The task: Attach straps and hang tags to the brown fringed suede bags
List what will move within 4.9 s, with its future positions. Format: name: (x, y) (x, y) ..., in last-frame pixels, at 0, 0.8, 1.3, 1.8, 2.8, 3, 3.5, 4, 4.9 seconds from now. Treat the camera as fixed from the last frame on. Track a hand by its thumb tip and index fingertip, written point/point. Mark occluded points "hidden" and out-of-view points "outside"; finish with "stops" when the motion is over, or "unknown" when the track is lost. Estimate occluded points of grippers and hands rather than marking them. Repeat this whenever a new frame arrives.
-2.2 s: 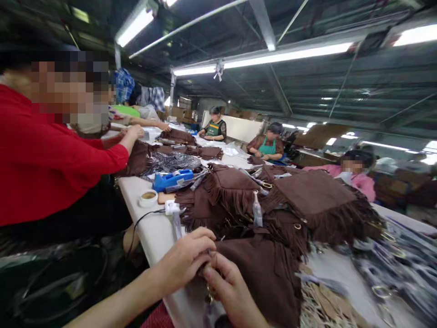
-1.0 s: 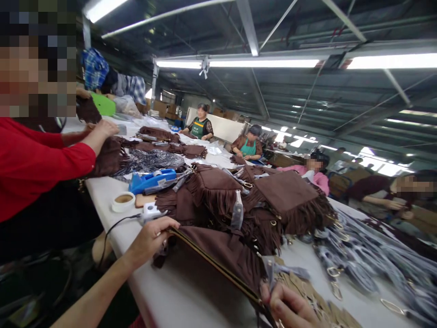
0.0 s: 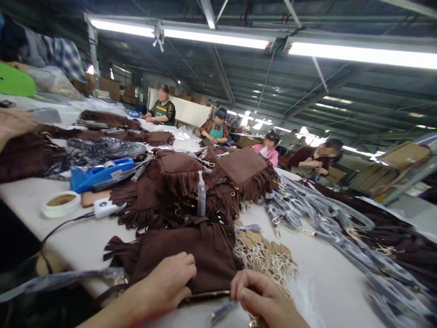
coiled strap in plastic wrap: (227, 315) (201, 299) (206, 303) (202, 301) (197, 322) outside outside outside outside
left hand: (187, 297)/(194, 292) (224, 252)/(223, 262) (232, 273)/(233, 269) (227, 258)/(223, 268) (214, 299)/(224, 249) (167, 316)/(190, 283) (177, 250)/(177, 262) (174, 321)/(174, 326) (152, 259)/(171, 254)
right hand: (238, 292)/(239, 303) (234, 231)/(236, 218) (239, 218)/(230, 217) (233, 244)/(229, 247) (233, 272)/(230, 287) (258, 288)/(254, 312) (230, 313)/(220, 314) (228, 285)/(221, 293) (186, 292)/(171, 293)

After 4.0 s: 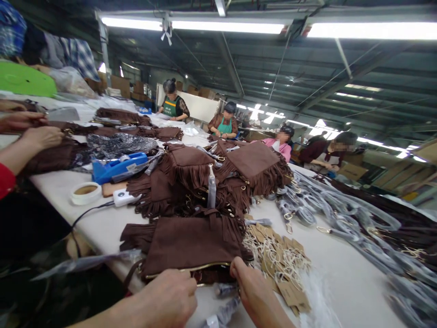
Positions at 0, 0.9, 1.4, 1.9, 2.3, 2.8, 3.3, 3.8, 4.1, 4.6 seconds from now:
brown fringed suede bag: (193, 246) (198, 242) (197, 242) (198, 239) (197, 235) (196, 235) (191, 236) (192, 234) stops
coiled strap in plastic wrap: (220, 315) (197, 313) (195, 299) (197, 298) (199, 288) (199, 280) (199, 280) (196, 289) (192, 288) (189, 283)
left hand: (189, 300)/(189, 304) (167, 244)/(184, 241) (166, 237)/(174, 241) (159, 234)/(170, 237) (173, 235)/(174, 223) (178, 236)/(177, 224) (183, 246)/(179, 254) (175, 244)/(171, 262) (175, 243)/(171, 261) (174, 231)/(173, 263)
right hand: (238, 272)/(232, 279) (198, 275)/(185, 276) (192, 257)/(186, 266) (191, 241)/(192, 254) (191, 242)/(192, 256) (193, 242)/(194, 255) (194, 241)/(194, 251) (187, 251)/(185, 264) (181, 253)/(181, 266) (179, 249)/(176, 262)

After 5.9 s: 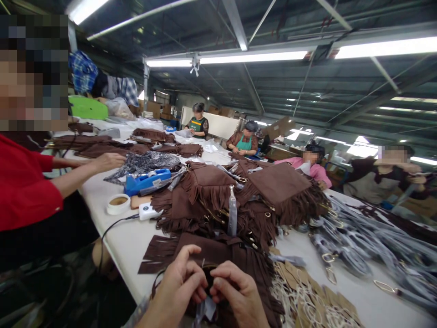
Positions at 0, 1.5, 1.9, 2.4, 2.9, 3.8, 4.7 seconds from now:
brown fringed suede bag: (217, 272) (215, 272) (216, 273) (221, 280) (219, 285) (221, 283) (218, 278)
coiled strap in plastic wrap: (203, 313) (196, 321) (195, 327) (204, 317) (213, 309) hidden hidden
left hand: (205, 275)/(204, 259) (204, 283)/(204, 298) (202, 288)/(201, 301) (178, 284)/(199, 275) (204, 263)/(211, 279) (190, 308)/(196, 315) outside/(237, 313)
right hand: (213, 281)/(211, 281) (211, 283)/(212, 277) (205, 288)/(211, 298) unknown

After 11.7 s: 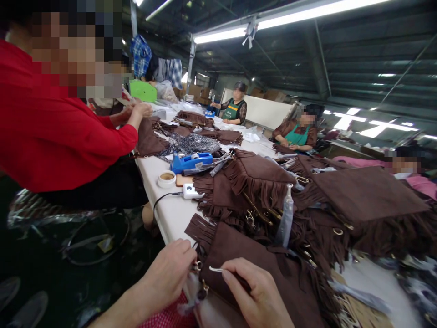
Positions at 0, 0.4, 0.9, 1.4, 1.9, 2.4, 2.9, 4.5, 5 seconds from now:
brown fringed suede bag: (256, 278) (256, 273) (256, 271) (254, 267) (256, 266) (258, 268) (254, 271) (257, 276) (254, 277)
kraft hang tag with string: (216, 271) (203, 272) (202, 267) (196, 272) (202, 268) (200, 301) (202, 307) (201, 312) (201, 312)
left hand: (184, 266)/(194, 272) (187, 276)/(192, 274) (185, 272)/(194, 270) (191, 268)/(197, 261) (188, 254)/(196, 258) (197, 244)/(203, 244) (194, 247)/(201, 242) (202, 247)/(193, 252) (194, 248)/(191, 255)
right hand: (224, 272)/(221, 283) (211, 271)/(208, 284) (207, 268)/(206, 277) (207, 267)/(203, 276) (210, 272)/(198, 259) (199, 257)/(194, 252) (201, 248)/(200, 261) (209, 271)/(209, 276) unknown

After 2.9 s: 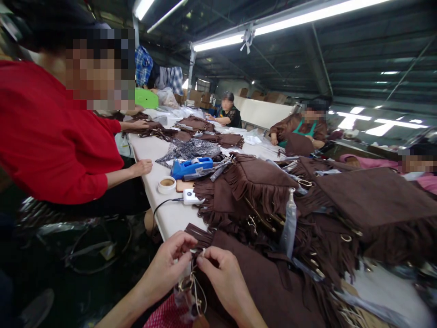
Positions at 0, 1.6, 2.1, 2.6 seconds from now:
kraft hang tag with string: (201, 322) (200, 327) (199, 327) (208, 272)
left hand: (193, 256)/(200, 251) (201, 256)/(193, 262) (193, 257)/(190, 265) (188, 271)/(190, 276)
right hand: (200, 257)/(199, 271) (208, 282)/(209, 287) unknown

